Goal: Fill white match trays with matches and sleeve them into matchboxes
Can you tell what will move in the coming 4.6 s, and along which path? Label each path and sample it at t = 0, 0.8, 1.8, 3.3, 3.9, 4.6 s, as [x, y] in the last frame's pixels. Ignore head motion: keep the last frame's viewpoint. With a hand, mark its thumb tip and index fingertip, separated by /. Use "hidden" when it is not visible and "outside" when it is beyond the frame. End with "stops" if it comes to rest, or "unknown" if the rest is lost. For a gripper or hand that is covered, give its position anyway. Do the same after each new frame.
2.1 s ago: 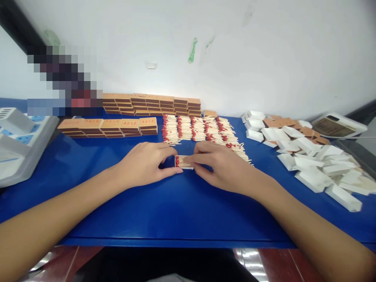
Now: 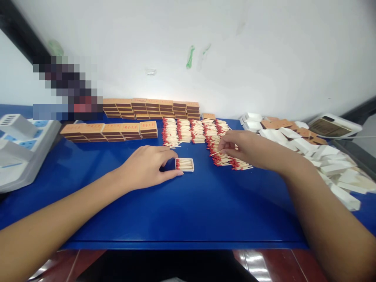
white match tray: [184, 164] [186, 165] [185, 167] [181, 144] [181, 139] [181, 141]
orange matchbox sleeve: [209, 117] [209, 117] [209, 117] [199, 140] [200, 138] [198, 136]
small bunch of red-tipped matches: [218, 153] [186, 165] [185, 166] hidden hidden hidden
left hand: [182, 171]/[176, 161] [182, 173]/[178, 161] [182, 174]/[177, 162] [179, 155]/[172, 142] [177, 151]/[172, 133] [179, 154]/[173, 136]
right hand: [224, 150]/[224, 155] [197, 162]/[196, 163] [191, 164]/[186, 166] [203, 132]/[210, 146] [204, 132]/[210, 148] [207, 133]/[200, 122]

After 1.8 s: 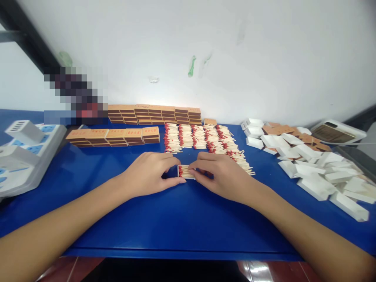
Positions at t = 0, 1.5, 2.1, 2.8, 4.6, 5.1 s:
white match tray: [187, 172] [183, 150] [182, 146] [183, 147] hidden hidden
orange matchbox sleeve: [210, 122] [201, 147] [202, 144] [199, 143] [72, 130] [73, 130]
left hand: [184, 179]/[178, 167] [181, 161]/[174, 147] [179, 157]/[174, 139] [181, 160]/[175, 142] [75, 121]/[60, 112] [173, 149]/[175, 150]
right hand: [193, 170]/[188, 172] [205, 139]/[212, 152] [205, 139]/[212, 154] [208, 140]/[202, 128] [201, 153]/[206, 165] [235, 127]/[230, 132]

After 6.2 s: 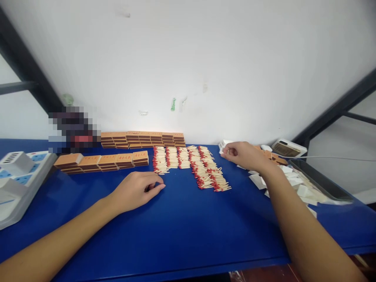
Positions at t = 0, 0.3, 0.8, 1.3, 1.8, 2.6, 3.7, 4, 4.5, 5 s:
white match tray: [226, 153] [180, 192] [185, 185] [179, 187] [173, 189] [172, 190] [181, 195] stops
small bunch of red-tipped matches: hidden hidden hidden [204, 184] [205, 186] [203, 189] [185, 193] [183, 195] [179, 195] [178, 197]
left hand: [163, 186]/[163, 187] [164, 188]/[166, 180] [178, 199]/[183, 178] [174, 195]/[173, 196] [170, 196]/[172, 187] [170, 198]/[174, 185] [177, 203]/[182, 174] [177, 202]/[184, 174] [175, 203]/[180, 175] [174, 204]/[180, 177]
right hand: [221, 156]/[225, 159] [194, 190]/[187, 196] [211, 178]/[208, 177] [210, 184]/[210, 184] [212, 189]/[208, 187] [207, 192]/[210, 191] [195, 195]/[194, 195] [181, 196]/[185, 194] [189, 194]/[191, 196] [186, 192]/[187, 193]

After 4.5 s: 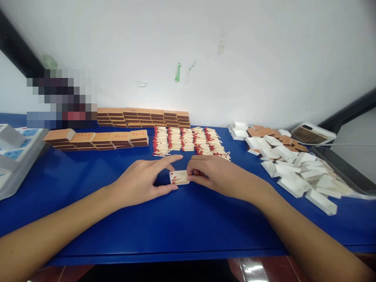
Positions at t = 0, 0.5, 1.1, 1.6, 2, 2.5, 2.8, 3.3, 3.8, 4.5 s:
small bunch of red-tipped matches: hidden hidden hidden [200, 175] [182, 181] [180, 179] hidden hidden hidden hidden
left hand: [174, 186]/[182, 157] [174, 187]/[181, 159] [174, 185]/[180, 158] [172, 184]/[179, 158] [178, 188]/[185, 161] [176, 187]/[182, 161] [174, 183]/[180, 160] [171, 184]/[176, 164] stops
right hand: [190, 177]/[193, 180] [188, 175]/[189, 177] [193, 170]/[196, 174] [204, 175]/[208, 179] [185, 179]/[188, 181] [186, 179]/[189, 181] [204, 157]/[203, 162] [220, 165]/[219, 166] [218, 168]/[217, 170] [219, 170]/[217, 171]

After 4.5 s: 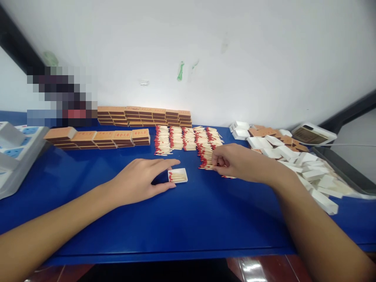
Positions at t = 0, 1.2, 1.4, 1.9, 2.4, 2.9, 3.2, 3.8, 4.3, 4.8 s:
small bunch of red-tipped matches: [207, 167] [182, 179] hidden hidden hidden hidden hidden hidden hidden hidden
small bunch of red-tipped matches: hidden hidden [207, 168] [207, 169] [203, 168] [203, 164] [182, 180] [182, 181] [182, 181] [180, 178]
left hand: [173, 183]/[178, 163] [176, 186]/[184, 156] [175, 183]/[182, 154] [173, 182]/[180, 154] [173, 183]/[180, 155] [174, 183]/[181, 154] [177, 187]/[184, 155] [176, 188]/[186, 158] [176, 189]/[184, 162] [175, 185]/[182, 157]
right hand: [221, 169]/[219, 170] [192, 173]/[193, 176] [206, 162]/[207, 166] [215, 171]/[215, 172] [213, 172]/[220, 173] [209, 169]/[212, 170] [194, 182]/[195, 183] [186, 179]/[187, 182] [192, 180]/[194, 185] [207, 166]/[209, 170]

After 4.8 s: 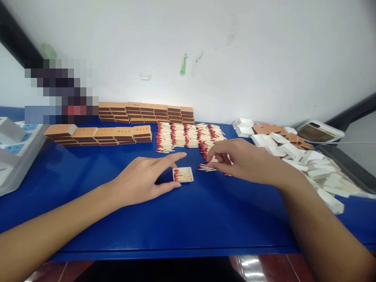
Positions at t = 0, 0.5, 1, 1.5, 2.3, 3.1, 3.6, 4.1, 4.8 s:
small bunch of red-tipped matches: [207, 168] [205, 169] [206, 169] [206, 170] [186, 170] [184, 176] [184, 179] [183, 178] hidden
right hand: [211, 164]/[212, 167] [210, 173]/[216, 175] [217, 172]/[219, 174] [217, 174]/[218, 177] [197, 166]/[199, 169] [189, 177]/[189, 179] [185, 177]/[189, 179] [186, 179]/[188, 183] [202, 172]/[206, 174]

